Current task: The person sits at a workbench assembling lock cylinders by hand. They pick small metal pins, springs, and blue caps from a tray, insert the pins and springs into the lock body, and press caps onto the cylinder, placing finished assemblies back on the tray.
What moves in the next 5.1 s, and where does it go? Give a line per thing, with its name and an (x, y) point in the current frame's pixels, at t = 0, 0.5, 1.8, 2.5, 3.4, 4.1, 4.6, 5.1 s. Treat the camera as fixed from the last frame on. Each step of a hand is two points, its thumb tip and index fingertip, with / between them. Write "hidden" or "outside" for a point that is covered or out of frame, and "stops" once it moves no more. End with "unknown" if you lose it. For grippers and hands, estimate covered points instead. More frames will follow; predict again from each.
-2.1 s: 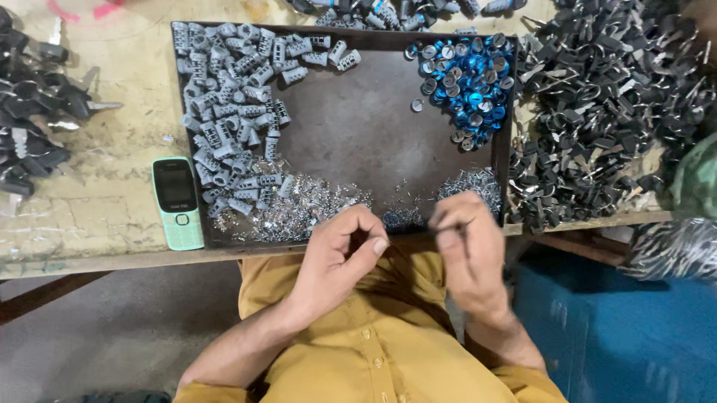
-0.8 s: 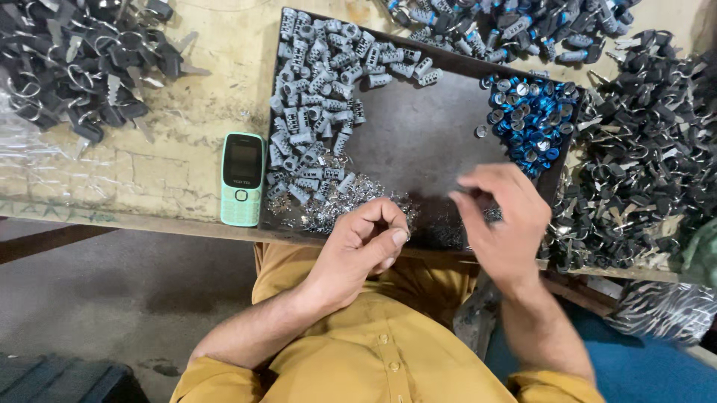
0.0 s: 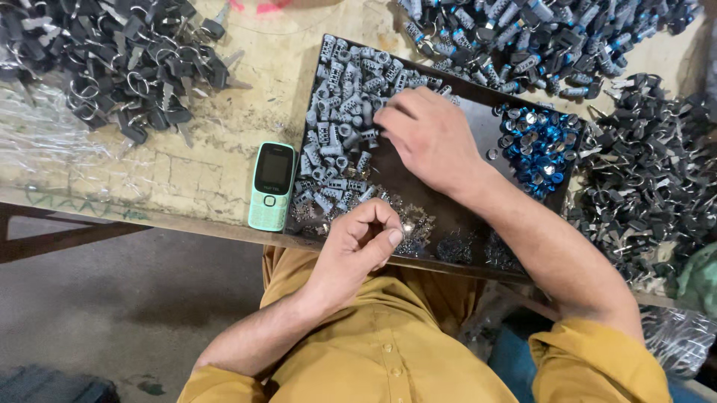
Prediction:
gray lock cylinder: hidden (432, 220) (419, 254) (425, 247) hidden hidden hidden hidden
blue metal cap: (493, 154) (493, 154) (493, 154) (493, 154) (486, 157) (432, 247) (415, 241) (400, 235)
left hand: (399, 235)/(395, 237) (406, 237)/(401, 241) (412, 257)/(395, 255) (413, 248)/(405, 250) (390, 249)/(392, 243) (417, 264)/(415, 254) (420, 265)/(430, 230) (389, 242)/(392, 227)
right hand: (386, 131)/(380, 116) (434, 232)/(441, 207) (426, 252)/(433, 247) (429, 250)/(441, 241) (486, 162)/(485, 153) (426, 261)/(429, 243) (402, 271)/(422, 246) (536, 253)/(546, 225)

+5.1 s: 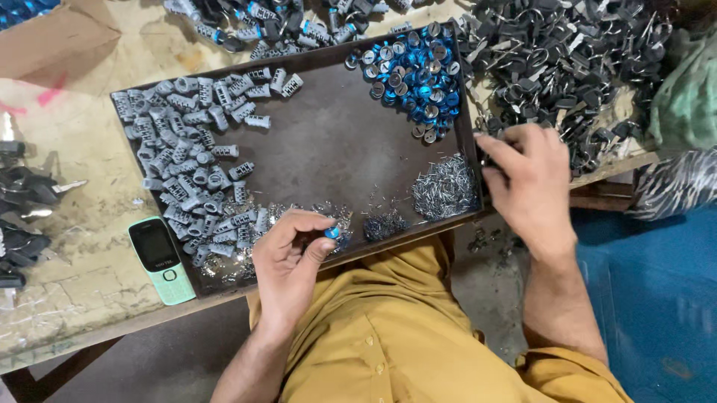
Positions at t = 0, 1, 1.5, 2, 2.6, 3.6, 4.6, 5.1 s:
blue metal cap: (332, 233) (333, 232) (358, 236) (350, 242) (302, 160) (296, 160) stops
black-headed keys on a ring: hidden (563, 140) (411, 217) (380, 230) (317, 138) (310, 135) stops
left hand: (333, 239)/(328, 225) (331, 234)/(332, 224) (360, 236)/(361, 225) (349, 241)/(346, 225) (285, 233)/(273, 226) (294, 252)/(284, 248) (353, 274)/(343, 276) (351, 260)/(344, 265)
right hand: (491, 172)/(484, 141) (577, 149)/(587, 139) (418, 219)/(430, 212) (384, 234)/(401, 228) (338, 141)/(333, 131) (338, 225)/(327, 219) (384, 229)/(388, 205) (415, 176)/(417, 170)

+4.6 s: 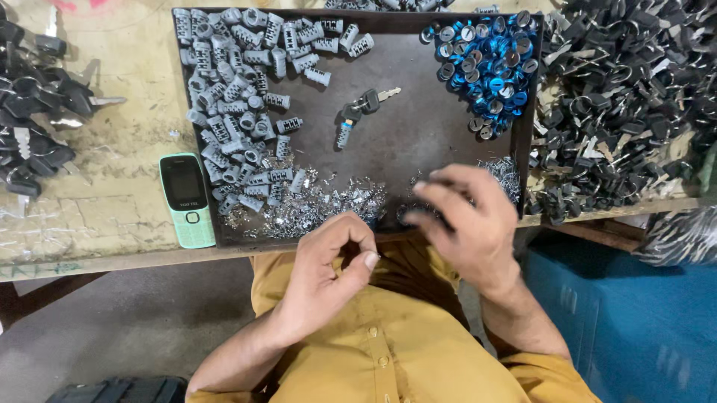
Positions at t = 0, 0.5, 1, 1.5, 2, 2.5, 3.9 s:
left hand: (372, 256)/(361, 256) (371, 242)/(363, 245) (392, 228)/(388, 231) (392, 227)/(389, 230) (390, 230)/(386, 232) (382, 232)/(376, 234) (395, 227)/(398, 231)
right hand: (410, 218)/(422, 194) (453, 171)/(458, 165) (404, 230)/(411, 221) (412, 226)/(413, 217) (439, 200)/(446, 184) (498, 200)/(504, 186) (409, 231)/(421, 227)

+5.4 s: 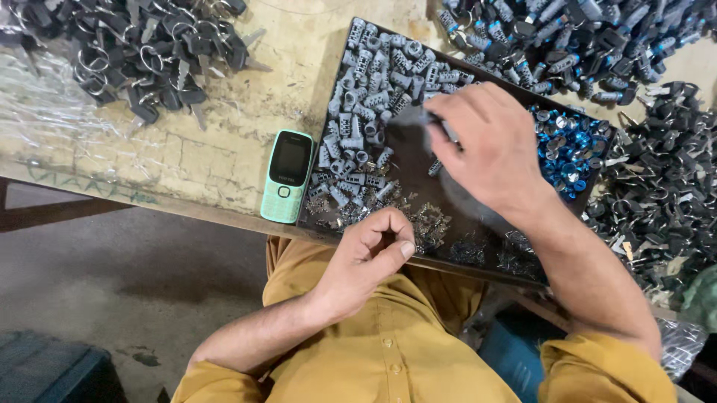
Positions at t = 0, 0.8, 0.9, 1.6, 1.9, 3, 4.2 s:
gray lock cylinder: (412, 116) (439, 257) (438, 257) (430, 254) (428, 252) hidden hidden
blue metal cap: hidden hidden hidden hidden hidden (435, 252) (411, 234)
left hand: (411, 248)/(403, 250) (428, 254)/(419, 255) (429, 255)/(417, 254) (423, 262)/(424, 254) (416, 262)/(425, 253) (430, 267)/(432, 256) (408, 235)/(415, 227)
right hand: (432, 131)/(428, 108) (434, 255)/(445, 240) (434, 252)/(443, 240) (438, 255)/(447, 244) (415, 260)/(441, 244) (440, 264)/(453, 235) (457, 161)/(461, 143)

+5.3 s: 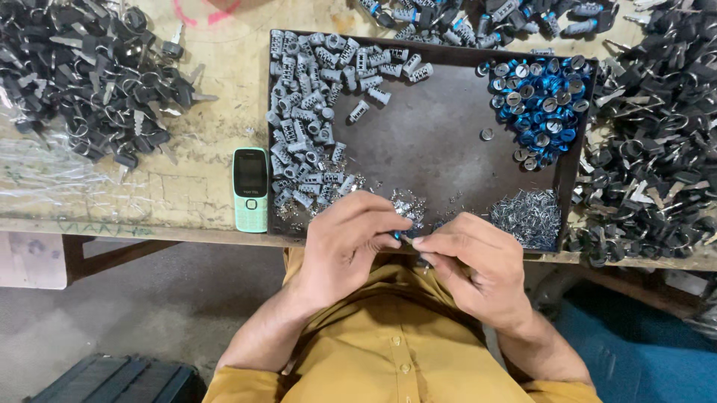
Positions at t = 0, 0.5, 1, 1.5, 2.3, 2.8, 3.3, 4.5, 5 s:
blue metal cap: (398, 235) (415, 248) hidden hidden hidden hidden hidden hidden hidden
left hand: (388, 235)/(404, 219) (408, 260)/(399, 218) (357, 210)/(356, 205) (356, 209)/(356, 205) (373, 216)/(372, 211) (411, 271)/(405, 269) (406, 247)/(397, 244) (436, 242)/(431, 243) (438, 239)/(436, 238)
right hand: (424, 249)/(423, 240) (421, 245)/(416, 209) (427, 198)/(419, 186) (422, 183)/(421, 176) (422, 177)/(419, 167) (414, 270)/(426, 262) (470, 206)/(467, 193) (446, 239)/(457, 234) (447, 238)/(459, 233)

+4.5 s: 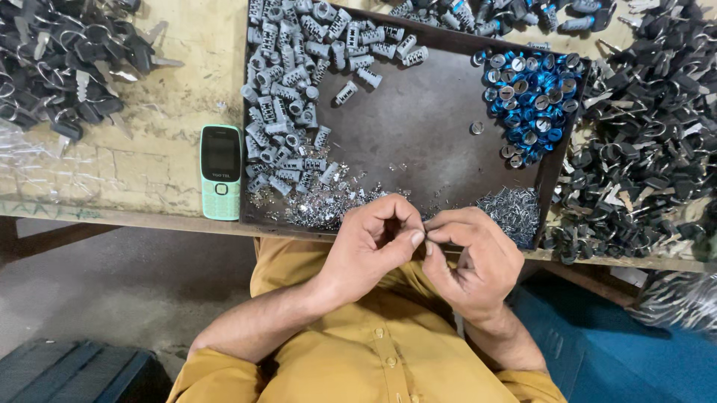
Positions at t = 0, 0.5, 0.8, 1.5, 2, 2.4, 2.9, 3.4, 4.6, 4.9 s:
left hand: (418, 236)/(413, 237) (420, 234)/(418, 232) (420, 236)/(417, 237) (418, 231)/(411, 234) (393, 230)/(390, 229) (398, 237)/(393, 237) (415, 231)/(416, 235) (420, 233)/(418, 236) (367, 224)/(360, 227) (368, 214)/(361, 219)
right hand: (428, 234)/(441, 230) (430, 233)/(443, 228) (429, 234)/(441, 229) (434, 231)/(438, 220) (511, 232)/(514, 222) (549, 214)/(542, 221) (426, 238)/(439, 237) (430, 237)/(442, 233) (343, 148)/(323, 131) (397, 171)/(390, 149)

